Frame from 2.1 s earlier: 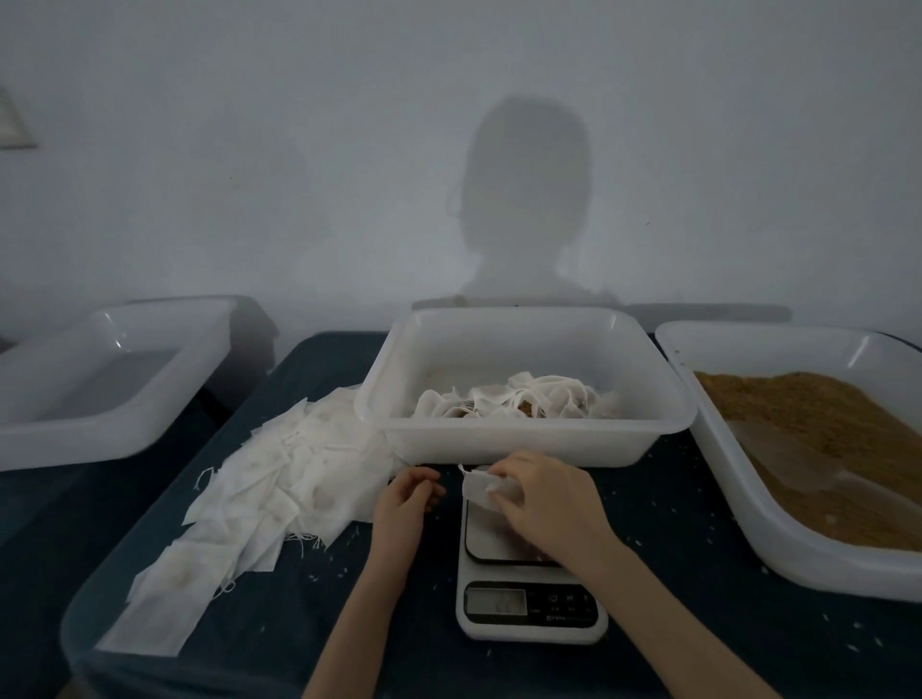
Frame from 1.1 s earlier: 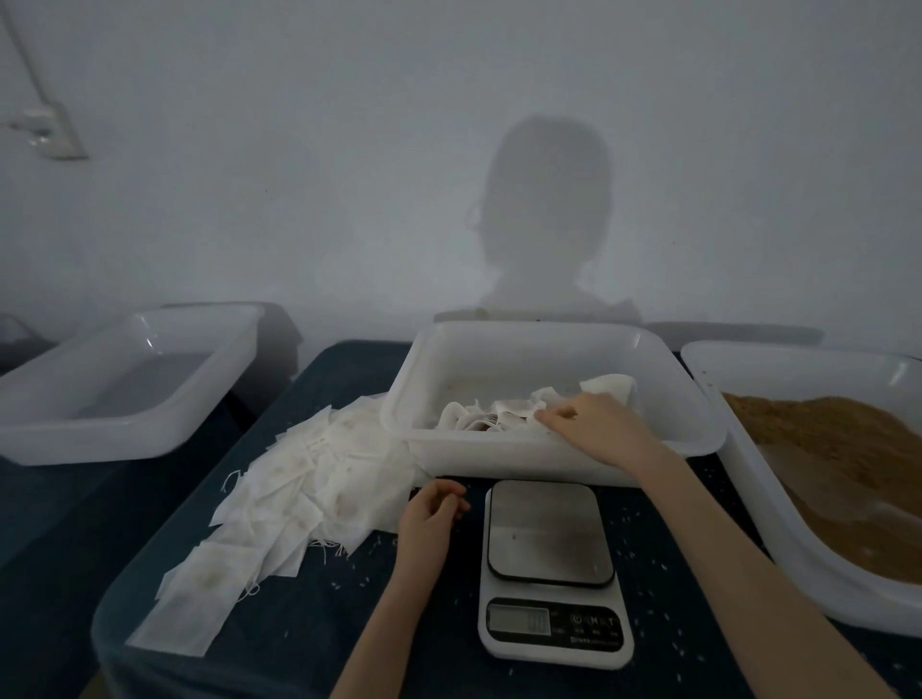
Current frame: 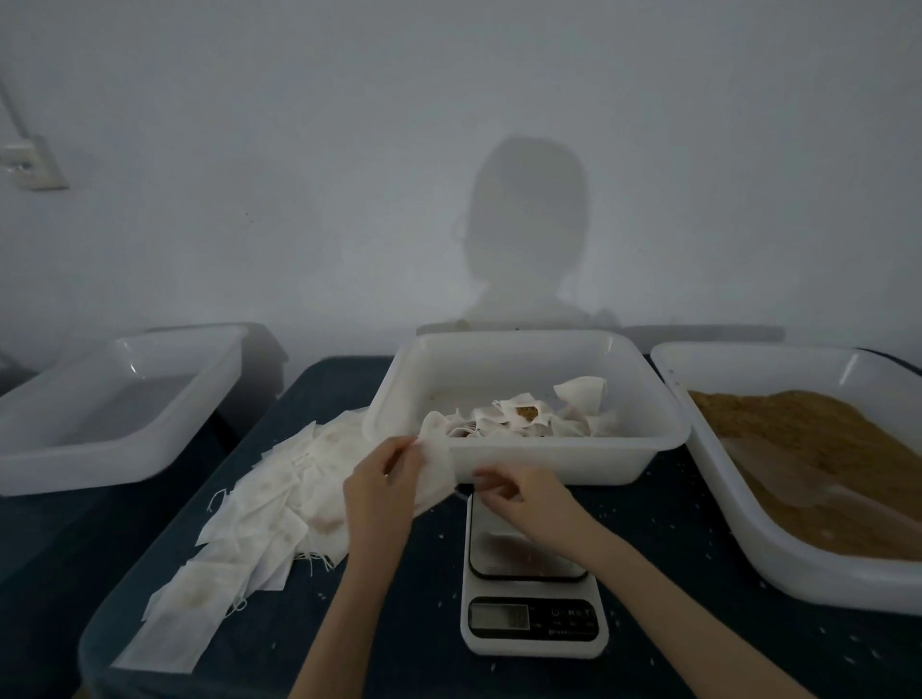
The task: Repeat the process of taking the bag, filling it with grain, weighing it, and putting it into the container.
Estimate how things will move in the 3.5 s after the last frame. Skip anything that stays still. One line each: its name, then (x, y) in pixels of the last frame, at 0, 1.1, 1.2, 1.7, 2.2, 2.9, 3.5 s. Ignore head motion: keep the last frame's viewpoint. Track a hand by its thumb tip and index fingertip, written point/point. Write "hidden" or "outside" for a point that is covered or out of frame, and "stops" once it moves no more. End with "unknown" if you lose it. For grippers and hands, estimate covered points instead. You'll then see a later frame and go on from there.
white drawstring bag: (431, 473) (509, 466) (509, 468) (521, 473) (527, 488) (545, 504) (563, 498)
left hand: (414, 444)/(427, 448) (530, 465)/(521, 460) (536, 466)/(521, 462) (505, 455)/(511, 465) (530, 460)/(534, 466) (572, 543)/(556, 443) (573, 514)/(582, 495)
right hand: (481, 492)/(465, 473) (511, 448)/(510, 474) (515, 445)/(512, 477) (529, 468)/(541, 476) (544, 465)/(522, 471) (549, 513)/(533, 489) (605, 473)/(602, 473)

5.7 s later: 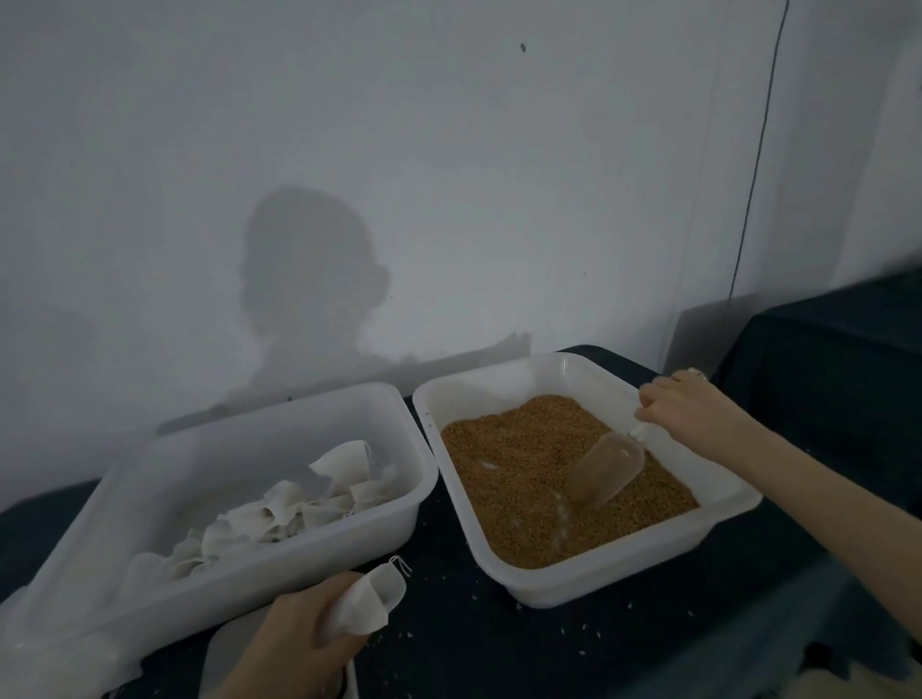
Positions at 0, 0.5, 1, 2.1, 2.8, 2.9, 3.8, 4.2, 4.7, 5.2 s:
white drawstring bag: hidden hidden (355, 603) (345, 597) (316, 599) (313, 600) (307, 591) (295, 581) (294, 572) (305, 565)
clear plastic scoop: (609, 467) (599, 516) (563, 484) (538, 469) (399, 551) (388, 552) (292, 548) (257, 542) (279, 520) (263, 508)
right hand: (677, 410)/(637, 411) (655, 491)/(630, 501) (643, 479)/(617, 480) (615, 472)/(590, 459) (501, 511)/(468, 515) (495, 511)/(459, 514) (378, 456)/(334, 443) (346, 431)/(309, 416) (372, 426)/(338, 420) (341, 397)/(307, 388)

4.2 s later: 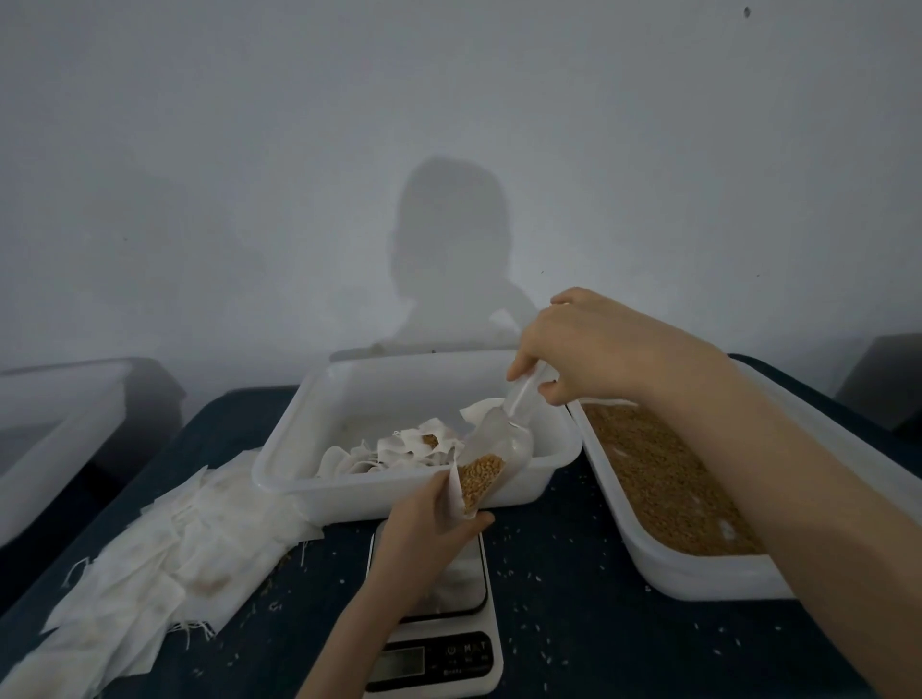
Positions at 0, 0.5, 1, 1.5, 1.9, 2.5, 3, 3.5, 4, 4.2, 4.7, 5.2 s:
white drawstring bag: (457, 500) (453, 493) (464, 490) (462, 496) (474, 523) (464, 537) (444, 546) (444, 546) (444, 546) (444, 546) (425, 535) (468, 433)
clear plastic scoop: (496, 447) (500, 437) (497, 423) (527, 440) (630, 448) (645, 476) (611, 481) stops
left hand: (491, 517)/(472, 477) (491, 497)/(473, 479) (500, 485)/(473, 487) (475, 480)/(469, 491) (472, 497)/(495, 504) (449, 537)/(473, 526) (379, 522)/(394, 518) (330, 546)/(347, 544) (331, 548)/(347, 546) (331, 546)/(348, 547) (333, 549)/(351, 548) (337, 550)/(353, 550)
right hand: (534, 381)/(500, 362) (550, 383)/(516, 372) (528, 351)/(498, 338) (599, 408)/(566, 392) (707, 465)/(683, 447) (675, 495)/(686, 493) (594, 486)/(577, 482) (512, 542)/(497, 543) (514, 545)/(500, 550) (479, 549)/(472, 526) (422, 549)/(423, 544) (483, 382)/(477, 387)

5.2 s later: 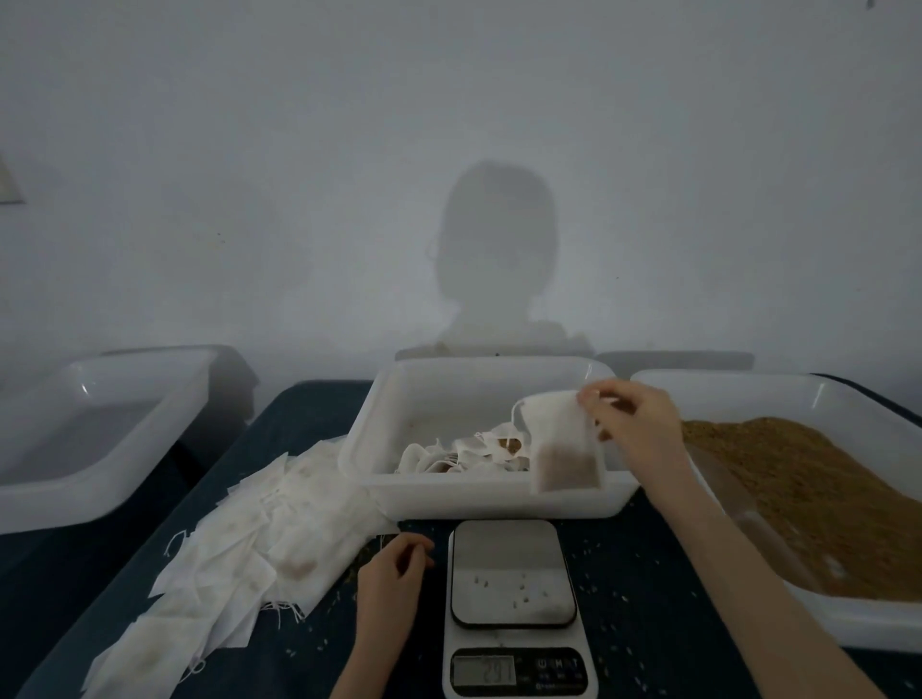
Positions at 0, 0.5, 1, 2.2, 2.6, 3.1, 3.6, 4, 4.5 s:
white drawstring bag: (562, 441) (549, 443) (542, 448) stops
white drawstring bag: hidden hidden hidden (349, 527) (396, 506) (424, 514) (472, 543) (492, 524) (528, 525)
left hand: (417, 547)/(434, 549) (418, 549)/(436, 552) (397, 545)/(411, 539) (340, 505)/(348, 515) (371, 496)/(384, 490) (394, 516)/(377, 489) (482, 510)/(486, 527) (475, 504)/(477, 526) (513, 529)/(507, 549)
right hand: (581, 389)/(576, 394) (550, 451)/(544, 463) (538, 448)/(538, 464) (434, 561)/(420, 551) (422, 520)/(417, 500) (451, 519)/(442, 525) (471, 505)/(472, 531) (507, 519)/(501, 526) (519, 512)/(524, 532)

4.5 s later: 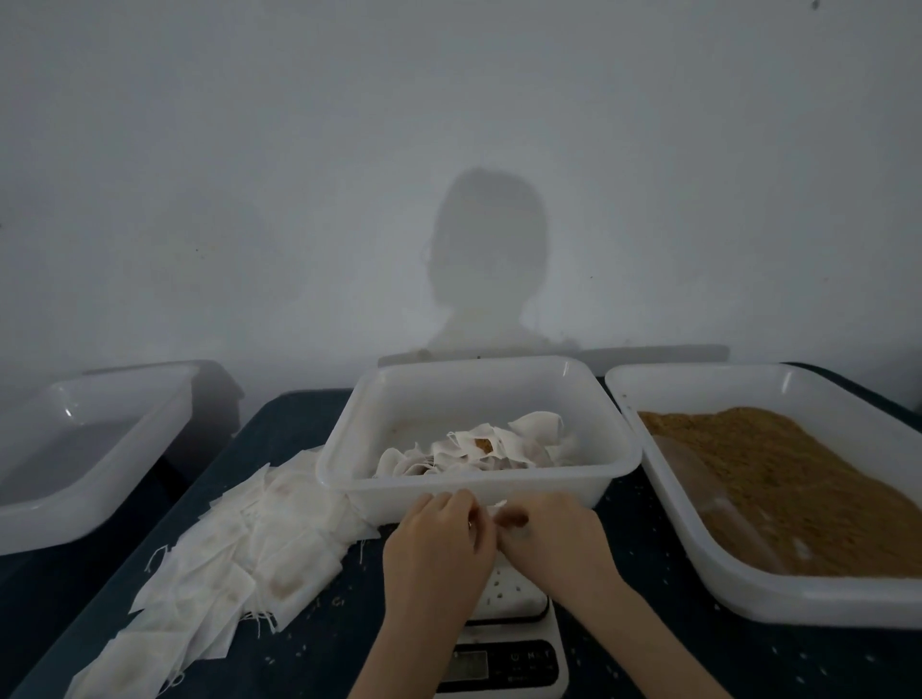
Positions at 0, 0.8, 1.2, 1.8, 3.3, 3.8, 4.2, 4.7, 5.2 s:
white drawstring bag: (497, 522) (552, 533) (560, 535) (574, 522) (626, 480) (635, 486) (637, 489) (618, 498) (625, 501)
clear plastic scoop: (706, 493) (706, 493) (706, 493) (706, 493) (706, 493) (706, 493) (706, 493) (717, 479) (762, 543)
left hand: (482, 527)/(474, 545) (581, 558)/(562, 514) (587, 561)/(565, 536) (587, 541)/(577, 520) (652, 507)/(628, 472) (660, 509)/(636, 488) (648, 511)/(630, 482) (633, 520)/(622, 478) (641, 525)/(634, 494)
right hand: (488, 509)/(496, 529) (555, 537)/(588, 551) (573, 534)/(583, 565) (579, 522)/(603, 547) (647, 468)/(662, 501) (644, 466)/(679, 505) (713, 451)/(744, 485) (807, 487)/(804, 486) (816, 514)/(797, 509)

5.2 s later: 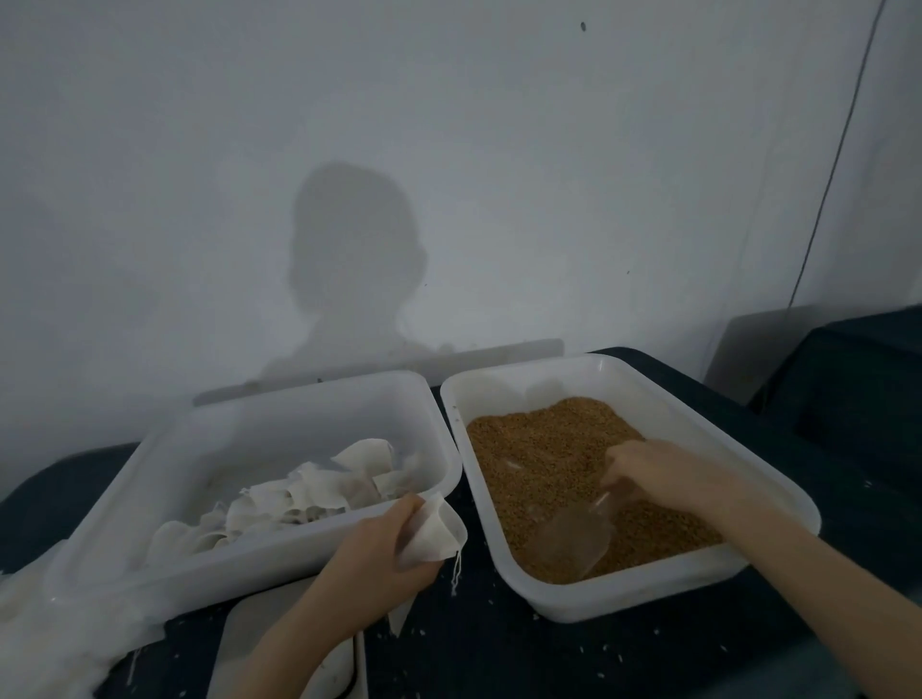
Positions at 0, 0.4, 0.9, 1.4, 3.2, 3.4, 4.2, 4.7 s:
white drawstring bag: (431, 535) (432, 534) (434, 533) (399, 533) (363, 532) (358, 533) (383, 534) (379, 533)
clear plastic scoop: (578, 535) (588, 548) (558, 482) (463, 499) (390, 469) (413, 468) (569, 441) (538, 428)
left hand: (446, 558)/(440, 524) (445, 555)/(436, 532) (450, 553)/(438, 535) (418, 557)/(412, 519) (385, 538)/(367, 489) (382, 535)/(369, 501) (408, 542)/(398, 495) (407, 542)/(393, 500)
right hand: (615, 498)/(603, 495) (646, 518)/(615, 510) (627, 483)/(596, 476) (546, 475)/(521, 468) (472, 392)/(419, 399) (507, 426)/(471, 412) (605, 432)/(595, 436) (586, 433)/(568, 422)

